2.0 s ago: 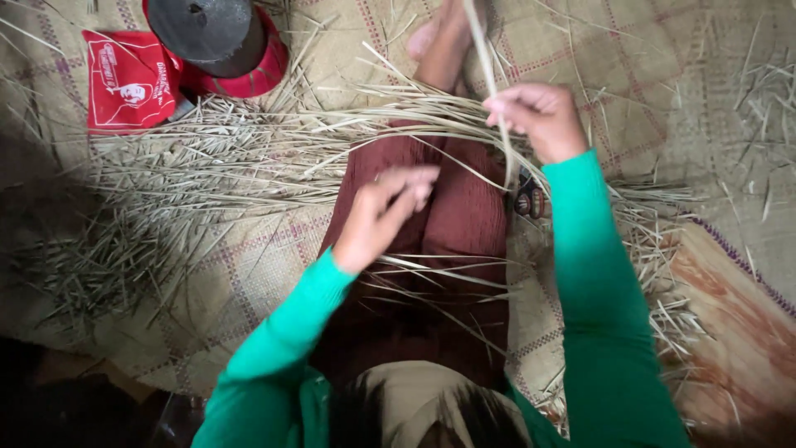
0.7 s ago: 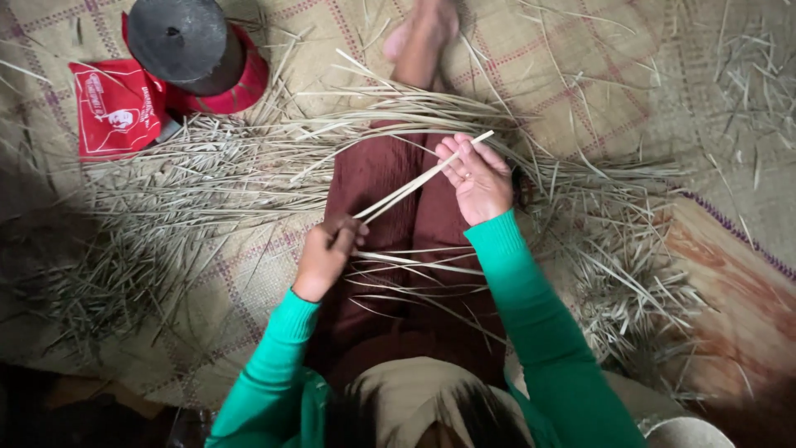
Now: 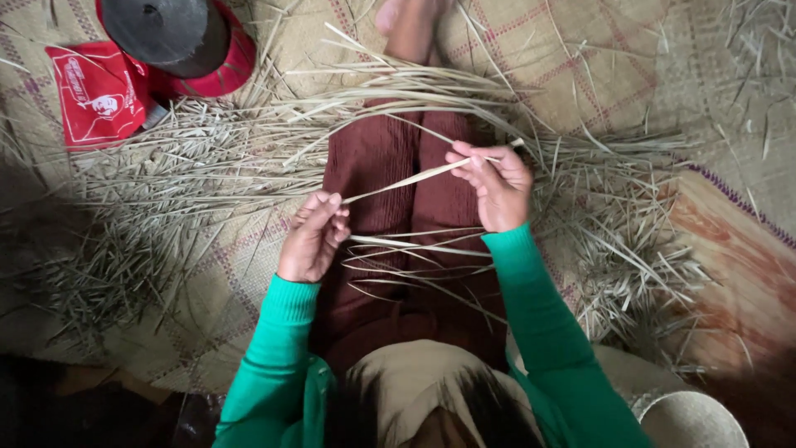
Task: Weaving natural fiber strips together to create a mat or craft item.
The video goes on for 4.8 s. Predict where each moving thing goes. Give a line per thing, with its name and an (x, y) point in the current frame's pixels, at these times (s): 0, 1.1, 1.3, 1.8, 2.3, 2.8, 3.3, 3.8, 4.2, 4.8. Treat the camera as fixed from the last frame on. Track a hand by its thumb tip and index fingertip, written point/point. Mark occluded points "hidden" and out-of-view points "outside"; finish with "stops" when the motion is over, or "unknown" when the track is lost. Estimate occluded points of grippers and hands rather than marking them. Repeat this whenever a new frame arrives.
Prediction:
pale dried fiber strip: (417, 178) (528, 236) (499, 237) (447, 231) (430, 239) (430, 239) hidden hidden hidden hidden
pale dried fiber strip: (388, 115) (388, 115) (388, 115) (388, 115) (388, 115) (397, 110) (416, 169) (446, 208) (469, 152) (467, 166)
left hand: (331, 197)/(334, 205) (458, 240)/(468, 234) (432, 238)/(445, 236) (367, 243)/(374, 236) (342, 238)/(346, 226) (377, 225)/(385, 215) (417, 176)/(432, 174) (431, 230)/(441, 235) (415, 245)/(433, 245) (376, 224)/(386, 230)
right hand: (476, 158)/(475, 152) (613, 240)/(622, 232) (588, 243)/(598, 239) (512, 246)/(517, 239) (499, 166)/(498, 158) (446, 146)/(443, 146) (445, 199)/(437, 185) (413, 194)/(407, 199) (469, 141)/(448, 157) (489, 136)/(463, 146)

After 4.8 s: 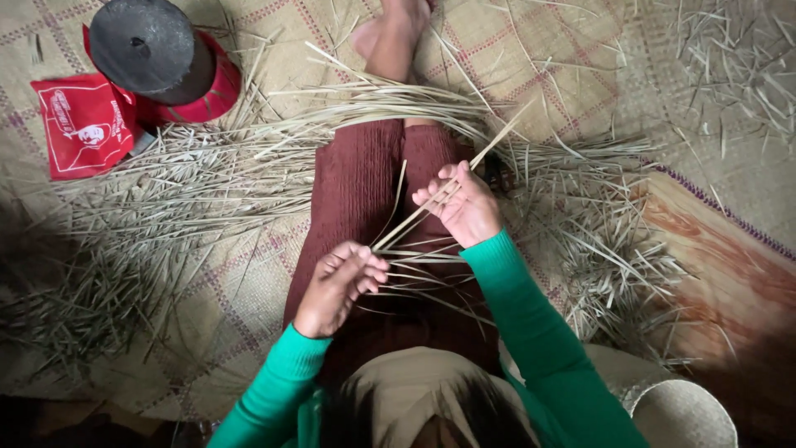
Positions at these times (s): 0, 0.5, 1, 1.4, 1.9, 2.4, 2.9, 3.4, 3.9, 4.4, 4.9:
pale dried fiber strip: (448, 189) (453, 231) (434, 238) (447, 246) (451, 248) (466, 280) (433, 301) (395, 278) hidden hidden hidden
thin fiber offcut: (397, 199) (397, 199) (397, 199) (397, 199) (397, 199) (397, 199) (397, 199) (397, 199) (454, 230) hidden hidden
left hand: (362, 252)/(373, 258) (347, 250)/(348, 245) (373, 247)/(371, 232) (401, 258)/(402, 243) (408, 276)/(410, 260) (428, 298)/(426, 287) (397, 318)/(415, 283) (360, 285)/(344, 259) (360, 262)/(362, 255) (396, 279)/(386, 250) (414, 292)/(407, 266)
right hand: (466, 163)/(442, 173) (492, 216)/(467, 213) (422, 269)/(417, 255) (412, 252)/(400, 249) (483, 221)/(475, 222) (608, 220)/(604, 215) (438, 292)/(438, 284) (415, 273)/(408, 267) (402, 241)/(397, 240) (446, 260)/(442, 247) (420, 135)/(418, 127)

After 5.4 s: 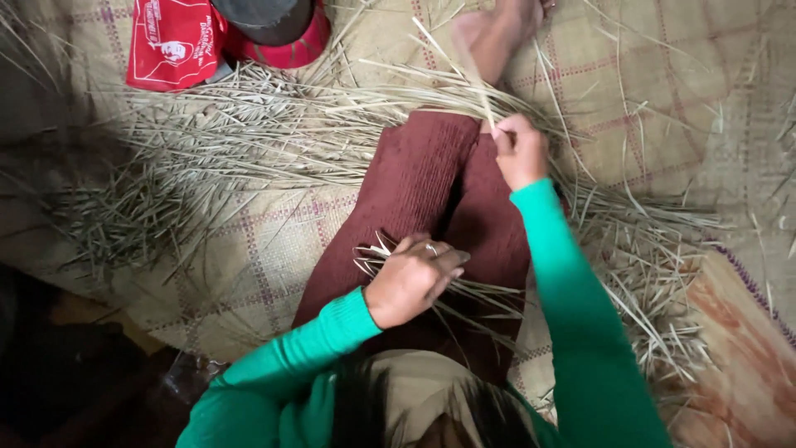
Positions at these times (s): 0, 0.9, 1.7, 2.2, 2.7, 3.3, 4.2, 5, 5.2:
pale dried fiber strip: (481, 93) (449, 199) (508, 216) (513, 230) (503, 282) (467, 306) hidden hidden hidden
pale dried fiber strip: hidden hidden hidden hidden hidden hidden hidden (451, 136) (468, 130)
left hand: (460, 271)/(463, 259) (448, 207)/(468, 213) (458, 272)/(466, 294) (439, 267)/(445, 272) (428, 291)/(419, 293) (419, 302)/(406, 307) (420, 264)/(411, 261) (459, 176)/(482, 184) (469, 179)/(493, 181)
right hand: (495, 133)/(497, 131) (448, 248)/(451, 244) (518, 198)/(484, 187) (556, 204)/(539, 204) (620, 274)/(616, 267) (496, 306)/(496, 312) (517, 139)/(517, 137) (453, 251)/(453, 249) (451, 237)/(455, 230)

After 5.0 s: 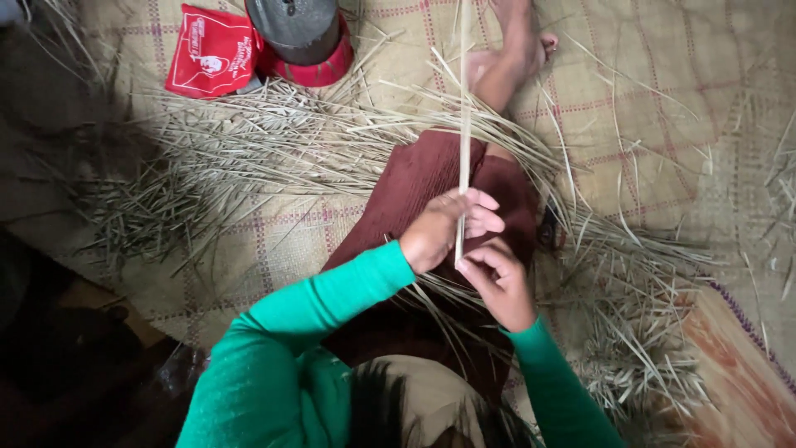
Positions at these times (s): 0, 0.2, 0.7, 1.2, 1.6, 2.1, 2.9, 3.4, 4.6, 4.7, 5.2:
pale dried fiber strip: (464, 156) (480, 151) (440, 153) (433, 167) (437, 179) (554, 244) (480, 279) hidden hidden hidden hidden
small bunch of folded fiber strips: (438, 289) (438, 289) (438, 289) (438, 289) (438, 289) (438, 289) (438, 289) (452, 280) (459, 291) (453, 288) (476, 299)
left hand: (470, 193)/(490, 202) (479, 196)/(500, 199) (452, 182)/(475, 184) (442, 175)/(466, 177) (444, 181)/(469, 186) (492, 260)/(494, 276) (426, 259)/(428, 262) (420, 257)/(428, 241) (412, 276)/(443, 261) (411, 274)/(436, 267) (441, 272)/(450, 262)
right hand: (461, 262)/(461, 260) (460, 249)/(464, 243) (454, 266)/(458, 259) (458, 283)/(454, 281) (470, 291)/(461, 289) (540, 235)/(527, 239) (595, 305)/(606, 293) (461, 315)/(469, 260) (459, 278)/(460, 268) stops

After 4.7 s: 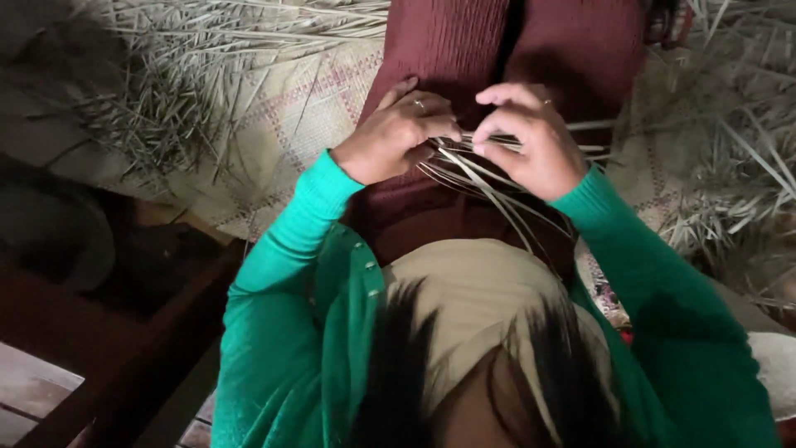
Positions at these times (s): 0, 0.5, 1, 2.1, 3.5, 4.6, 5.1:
small bunch of folded fiber strips: (479, 162) (523, 169) (528, 167) (506, 177) (505, 179) (479, 182) (472, 164)
pale dried fiber strip: hidden (504, 140) (767, 118) (653, 145) hidden hidden hidden
pale dried fiber strip: hidden (644, 133) (644, 133) (644, 133) (644, 133) (541, 132) (524, 145)
left hand: (422, 151)/(453, 135) (459, 144)/(470, 126) (462, 186)/(507, 126) (451, 157)/(455, 162) (437, 217)/(471, 135) (457, 120)/(468, 117) (433, 138)/(456, 123)
right hand: (481, 151)/(482, 143) (483, 146)/(486, 138) outside (671, 139)/(670, 137) (651, 110)/(659, 132) (452, 245)/(442, 190) (492, 205)/(484, 129)

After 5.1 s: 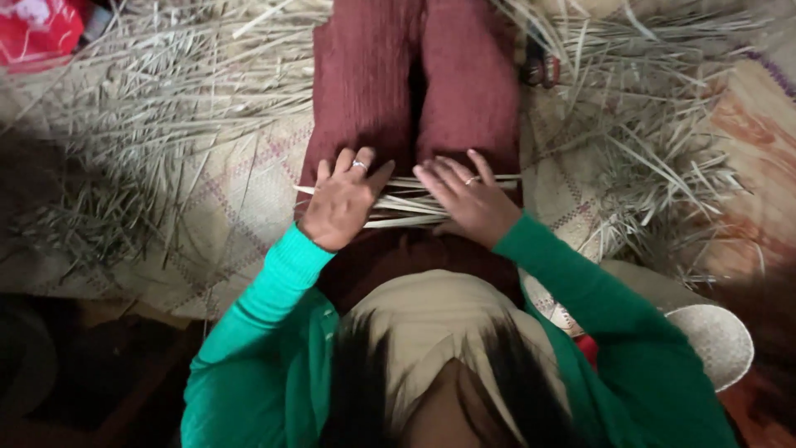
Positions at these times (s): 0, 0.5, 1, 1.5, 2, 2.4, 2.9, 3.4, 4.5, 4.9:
pale dried fiber strip: hidden hidden hidden outside outside (298, 205) (400, 141) (424, 128) (341, 96) (337, 111)
small bunch of folded fiber strips: (408, 202) (411, 210) (411, 210) (411, 200) (385, 213) stops
pale dried fiber strip: (448, 179) (420, 158) (439, 150) (425, 155) stops
left hand: (373, 183)/(391, 168) (355, 179)/(363, 165) (412, 172)/(410, 148) (419, 184)/(415, 181) (410, 105)/(409, 60) (373, 67)/(422, 84) (357, 28)/(384, 31) (383, 53)/(399, 45) (306, 20)/(328, 8) (295, 16)/(319, 5)
right hand: (438, 234)/(417, 169) (492, 152)/(479, 126) (454, 90)/(441, 76) outside (423, 50)/(412, 39) (381, 115)/(365, 97) (410, 164)/(403, 204) (408, 151)/(395, 126) (396, 219)/(384, 209) (394, 237)/(383, 235)

